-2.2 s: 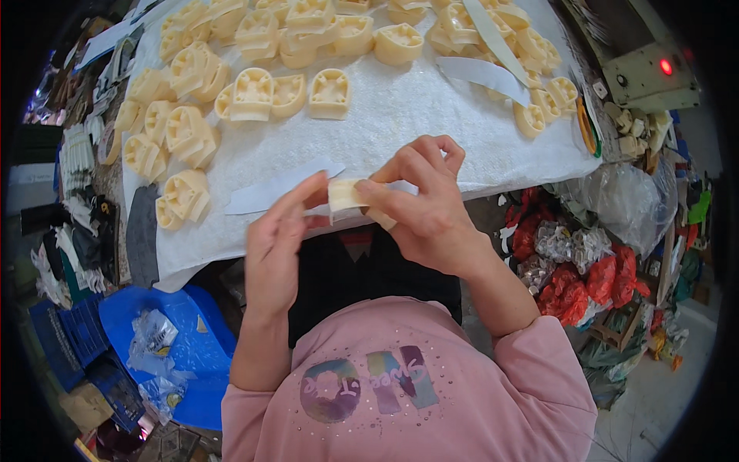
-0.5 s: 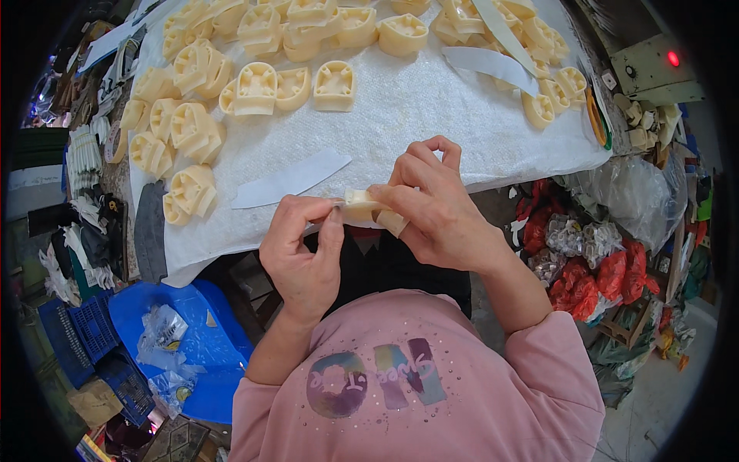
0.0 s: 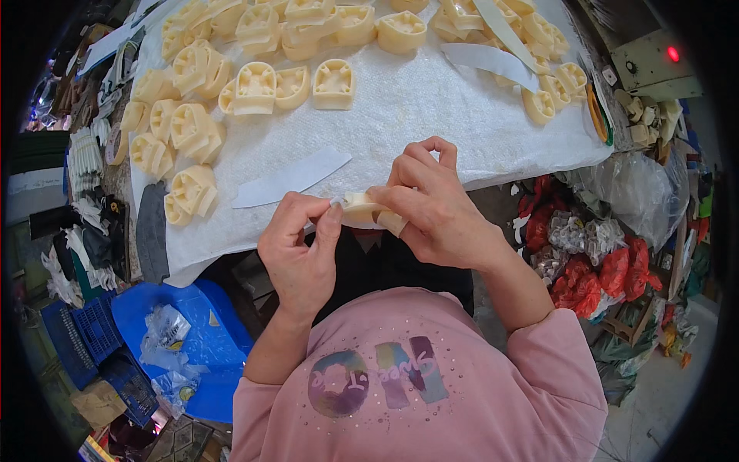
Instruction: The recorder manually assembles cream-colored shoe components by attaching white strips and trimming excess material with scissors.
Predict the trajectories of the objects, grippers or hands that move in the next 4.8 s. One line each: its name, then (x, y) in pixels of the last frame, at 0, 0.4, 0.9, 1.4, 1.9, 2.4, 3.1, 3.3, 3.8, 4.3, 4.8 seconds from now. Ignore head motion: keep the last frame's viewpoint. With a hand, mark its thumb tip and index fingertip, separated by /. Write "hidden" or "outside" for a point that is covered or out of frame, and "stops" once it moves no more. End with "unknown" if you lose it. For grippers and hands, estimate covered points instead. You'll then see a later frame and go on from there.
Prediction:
cream plastic shoe heel: (359, 206) (367, 215) (372, 227) (357, 210) (368, 229) (367, 217) (369, 215) (371, 215) (368, 208) (387, 222) (369, 209)
white covering strip: (341, 207) (352, 218) (360, 235) (358, 234) (394, 200) (388, 188) (388, 190) (388, 186) (385, 191) (402, 206) (391, 212)
left hand: (333, 207)/(332, 211) (348, 222)/(344, 208) (371, 220)/(351, 216) (354, 225)/(354, 216) (360, 249)/(353, 251) (366, 240)/(369, 239) (359, 236)/(367, 228) (360, 236)/(374, 229) (373, 226)/(376, 223) (379, 241)/(372, 241) (362, 212)/(353, 208)
right hand: (400, 219)/(379, 208) (400, 216)/(381, 198) (404, 225)/(381, 216) (388, 228)/(369, 210) (426, 200)/(409, 184) (427, 177)/(407, 178) (422, 173)/(400, 176) (424, 172)/(403, 176) (402, 192)/(383, 184) (402, 223)/(380, 180) (408, 176)/(396, 135)

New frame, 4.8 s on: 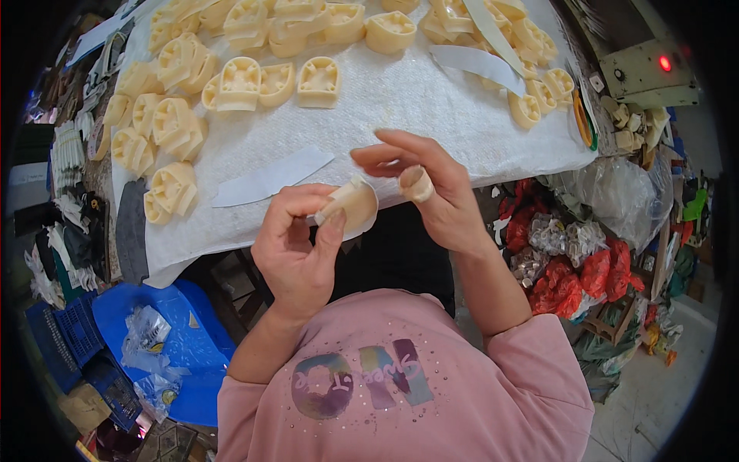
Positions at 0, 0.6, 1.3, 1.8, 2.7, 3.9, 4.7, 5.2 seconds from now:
cream plastic shoe heel: (350, 209) (371, 212) (374, 208) (346, 220) (334, 209) (351, 215) (352, 195) (367, 208)
white covering strip: (372, 213) (377, 233) (348, 202) (333, 187) (322, 174) (327, 184) (374, 167) (389, 178)
left hand: (343, 213)/(333, 208) (361, 213)/(350, 201) (378, 262)/(372, 237) (332, 210)/(337, 160) (299, 192)/(311, 145) (288, 186)/(332, 137) (371, 222)/(335, 160) (374, 230)/(346, 181)
right hand: (390, 176)/(379, 135) (376, 199)/(382, 193) (392, 215)/(375, 145) (360, 243)/(360, 175) (365, 196)/(325, 166) (341, 172)/(316, 173) (381, 181)/(366, 153) (385, 167)/(366, 169)

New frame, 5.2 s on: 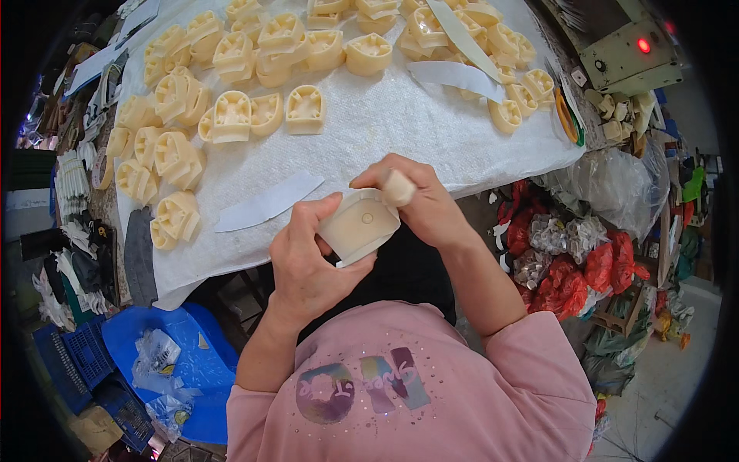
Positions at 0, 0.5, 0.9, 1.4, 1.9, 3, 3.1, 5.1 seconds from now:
cream plastic shoe heel: (358, 225) (344, 207) (333, 200) (324, 216) (320, 217) (332, 237) (331, 236) (358, 256)
white covering strip: (376, 196) (354, 173) (332, 185) (321, 184) (303, 191) (362, 223) (361, 221) (368, 236)
left hand: (366, 245)/(336, 202) (367, 214)/(319, 195) (348, 217)/(315, 186) (287, 218)/(355, 197) (266, 213)/(344, 200) (323, 254)/(307, 233) (322, 250)/(306, 231) (340, 270)/(353, 267)
right hand: (371, 186)/(354, 189) (377, 177)/(346, 172) (357, 208)/(348, 158) (337, 238)/(320, 180) (349, 240)/(326, 186) (367, 224)/(349, 206) (368, 227)/(353, 207) (380, 262)/(352, 218)

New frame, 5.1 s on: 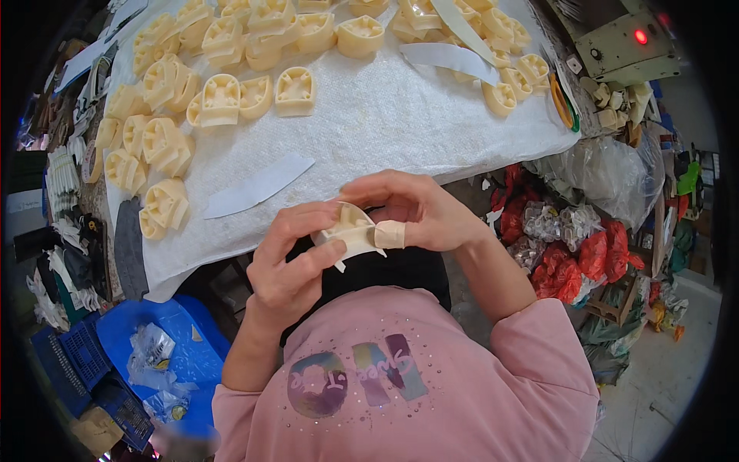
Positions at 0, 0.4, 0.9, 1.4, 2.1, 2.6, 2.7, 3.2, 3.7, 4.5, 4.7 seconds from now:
cream plastic shoe heel: (350, 232) (351, 225) (390, 175) (393, 166) (396, 168) (391, 171) (393, 170) (393, 167) (390, 171) (392, 159) (391, 157)
white covering strip: (360, 211) (363, 206) (406, 167) (401, 154) (402, 158) (398, 160) (400, 159) (400, 156) (397, 160) (397, 146) (403, 145)
scissors with green and yellow handles: hidden hidden hidden hidden (543, 20) (575, 18) (575, 30) (544, 38) (546, 37) (545, 35) (559, 43)
brown scrap of material: hidden hidden hidden hidden hidden (569, 22) (566, 35) (542, 30) (584, 35) hidden hidden
left hand: (332, 248)/(345, 244) (336, 241)/(343, 237) (370, 193)/(386, 189) (391, 189)/(417, 180) (408, 197)/(427, 180) (389, 196)/(412, 185) (392, 196)/(415, 186) (390, 192)/(415, 181) (389, 197)/(411, 186) (396, 187)/(399, 172) (396, 181)/(403, 165)
right hand: (374, 239)/(344, 194) (372, 234)/(345, 187) (452, 150)/(433, 114) (568, 47)/(565, 40) (553, 27)/(546, 17) outside (589, 6)/outside (551, 37)/(551, 32) (587, 47)/(586, 47) (550, 47)/(555, 35) (569, 53)/(572, 36)

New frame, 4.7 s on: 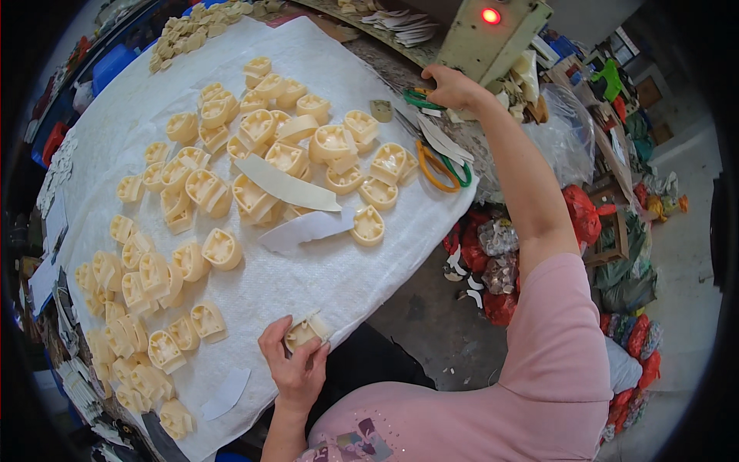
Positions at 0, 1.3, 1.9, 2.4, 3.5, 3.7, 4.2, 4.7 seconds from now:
cream plastic shoe heel: (305, 336) (295, 377) (299, 376) (288, 364) (287, 352) (284, 355) (283, 354) (280, 361)
white covering strip: (309, 321) (292, 361) (295, 359) (282, 348) (284, 336) (279, 340) stops
scissors with green and yellow handles: (413, 95) (367, 386) (368, 390) (371, 333) (350, 296) (322, 300) (318, 303) (360, 291)
left hand: (321, 348)/(315, 343) (312, 385)/(306, 390) (317, 385)/(310, 389) (302, 377)/(295, 377) (295, 371)/(290, 363) (295, 371)/(289, 363) (295, 370)/(290, 361) (296, 380)/(279, 370)
right hand: (428, 96)/(425, 72) (384, 410)/(363, 382) (380, 410)/(364, 387) (390, 357)/(382, 307) (336, 322)/(317, 267) (316, 327)/(293, 282) (311, 331)/(293, 279) (371, 300)/(343, 253)

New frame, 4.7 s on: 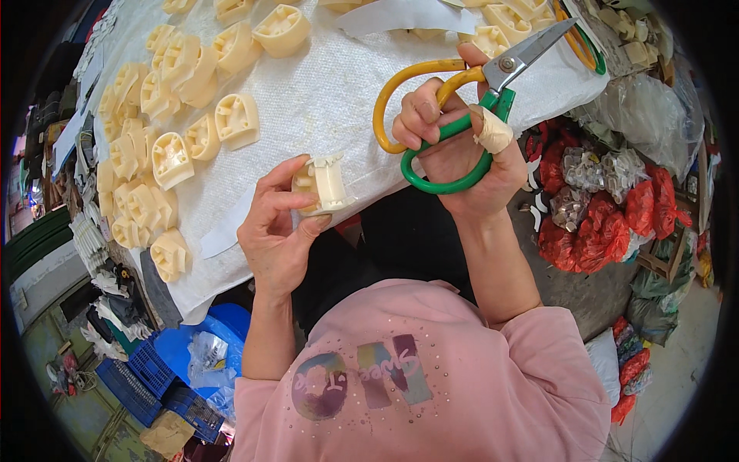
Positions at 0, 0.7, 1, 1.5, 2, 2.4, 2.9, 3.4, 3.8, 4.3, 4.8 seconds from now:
cream plastic shoe heel: (319, 185) (334, 173) (338, 172) (330, 175) (323, 178) (305, 204) (283, 233) (211, 341) (250, 330) hidden hidden
white covering strip: (321, 161) (336, 152) (336, 151) (328, 155) (324, 154) (305, 180) (278, 209) hidden hidden hidden hidden
white covering strip: (224, 234) (224, 234) (224, 234) (224, 234) (224, 234) (224, 234) (224, 234) (224, 234) (224, 234) (225, 230) (225, 218)
scissors with green and yellow handles: (485, 90) (489, 96) (498, 106) (443, 113) (496, 87) (527, 66) (508, 58) (413, 83) (385, 99) stops
left hand: (331, 218)/(312, 198) (340, 200)/(338, 182) (342, 200)/(341, 182) (342, 200)/(339, 182) (335, 206)/(323, 194) (322, 234)/(300, 217) (301, 261)/(277, 248) (216, 338)/(206, 340) (257, 328)/(249, 326) (209, 318)/(203, 313) (269, 242)/(252, 226)
right hand: (491, 117)/(465, 41) (529, 103)/(492, 58) (528, 127)/(483, 60) (441, 153)/(421, 78) (463, 129)/(457, 42) (565, 73)/(507, 22) (507, 93)/(467, 36) (418, 105)/(414, 64) (357, 142)/(334, 118) (263, 215)/(255, 214) (257, 200)/(247, 200)

